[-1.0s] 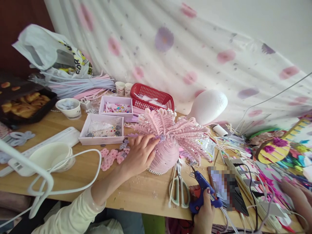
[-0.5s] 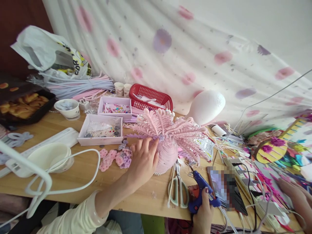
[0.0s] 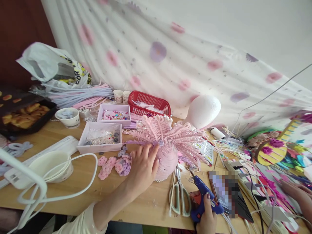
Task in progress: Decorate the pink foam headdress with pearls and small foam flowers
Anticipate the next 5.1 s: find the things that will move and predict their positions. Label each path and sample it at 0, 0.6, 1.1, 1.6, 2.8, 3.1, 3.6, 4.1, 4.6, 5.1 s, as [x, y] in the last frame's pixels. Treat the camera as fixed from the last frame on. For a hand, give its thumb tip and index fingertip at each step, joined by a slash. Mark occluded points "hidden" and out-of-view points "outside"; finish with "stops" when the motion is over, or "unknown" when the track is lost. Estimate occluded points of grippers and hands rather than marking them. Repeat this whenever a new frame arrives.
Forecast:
left hand: [154, 158]/[159, 146] [156, 161]/[159, 146] [155, 161]/[155, 145] [127, 161]/[133, 160] [109, 156]/[113, 152] [112, 162]/[107, 167] [117, 167]/[104, 176] [108, 166]/[111, 169] [109, 167]/[109, 169] [112, 174]/[115, 174]

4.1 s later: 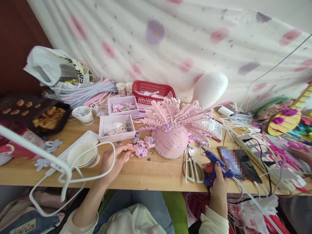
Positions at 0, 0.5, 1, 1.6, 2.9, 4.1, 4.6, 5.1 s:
blue hot glue gun: [216, 163] [216, 163] [216, 164] hidden [207, 195] [211, 193] [229, 169] [228, 170]
small pink flower: hidden hidden [133, 157] [134, 159] [166, 171] [171, 174] [175, 142] [182, 130]
left hand: [130, 149]/[132, 152] [130, 150]/[130, 152] [133, 158]/[135, 157] [131, 158]/[132, 160] [156, 169]/[159, 170] [160, 174]/[166, 178] [175, 144]/[170, 143] [180, 132]/[175, 133]

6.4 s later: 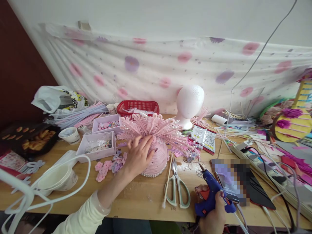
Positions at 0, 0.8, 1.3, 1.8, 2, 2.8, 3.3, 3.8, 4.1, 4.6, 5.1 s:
blue hot glue gun: [214, 188] [212, 187] [212, 187] [209, 185] [208, 185] [204, 187] [202, 183] [207, 185] [205, 185] [206, 186] [167, 198]
small pink flower: hidden hidden hidden hidden hidden hidden hidden hidden [120, 170] [117, 156] [119, 161]
left hand: [152, 148]/[153, 138] [155, 149]/[155, 139] [153, 149]/[153, 139] [152, 148]/[152, 139] [151, 153]/[151, 141] [116, 169]/[119, 166] [109, 170]/[113, 159] [124, 164]/[122, 162] [119, 161]/[121, 162] [115, 156]/[117, 155] [117, 162]/[116, 164]
right hand: [217, 189]/[205, 188] [215, 187]/[203, 189] [213, 186]/[204, 187] [211, 185]/[203, 186] unknown

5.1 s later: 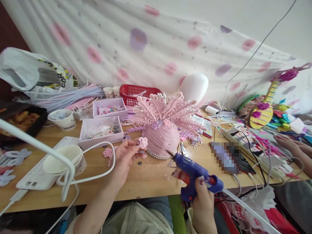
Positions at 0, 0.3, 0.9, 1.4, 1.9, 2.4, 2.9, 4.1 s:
blue hot glue gun: [195, 173] [182, 168] [181, 162] [189, 165] [186, 177] [185, 178] [184, 178] [215, 162]
small pink flower: [142, 142] [147, 149] [158, 162] [154, 156] [151, 155] [151, 155] [151, 154] [148, 130]
left hand: [142, 144]/[138, 146] [146, 148]/[143, 154] [159, 159]/[154, 156] [145, 159]/[148, 161] [143, 159]/[145, 160] [143, 159]/[142, 162] [140, 160]/[149, 160] [148, 132]/[139, 135]
right hand: [193, 174]/[188, 178] [176, 171]/[170, 175] [186, 158]/[170, 165] [191, 165]/[178, 171] [184, 180]/[179, 175] [180, 184]/[178, 178] [179, 182]/[177, 181] [217, 159]/[209, 159]

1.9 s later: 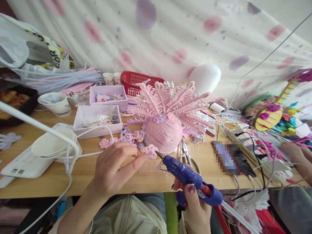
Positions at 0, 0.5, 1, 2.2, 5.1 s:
blue hot glue gun: [188, 177] [186, 178] [185, 178] [218, 163] hidden
small pink flower: [151, 151] [152, 152] [151, 150] [149, 123] [152, 122]
left hand: [142, 155]/[145, 157] [142, 154]/[140, 159] [139, 155]/[148, 157] [150, 125]/[140, 128] [151, 125]/[156, 120]
right hand: [186, 181]/[180, 174] [180, 184]/[178, 177] [180, 182]/[177, 179] [221, 160]/[211, 158] unknown

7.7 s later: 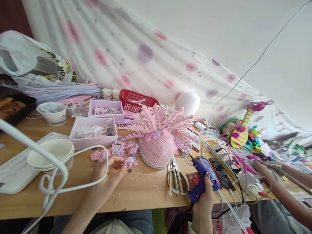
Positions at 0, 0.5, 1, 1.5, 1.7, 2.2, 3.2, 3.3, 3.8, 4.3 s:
blue hot glue gun: [203, 174] [186, 161] [189, 163] [179, 180] [175, 187] [170, 186] [191, 184] [199, 180] [205, 171] [203, 171]
small lilac flower: [129, 162] [132, 165] [140, 168] [138, 161] [138, 161] [141, 163] [145, 159] [150, 156] [164, 140] [163, 139]
left hand: [125, 163]/[124, 163] [128, 167]/[127, 167] [137, 170]/[135, 171] [134, 164]/[131, 163] [136, 165]/[133, 165] [136, 167]/[135, 168] [138, 166]/[140, 167] [144, 166]/[149, 166] [164, 148]/[163, 157] [161, 145]/[159, 154]
right hand: [204, 172]/[196, 175] [187, 159]/[178, 162] [188, 162]/[179, 167] unknown

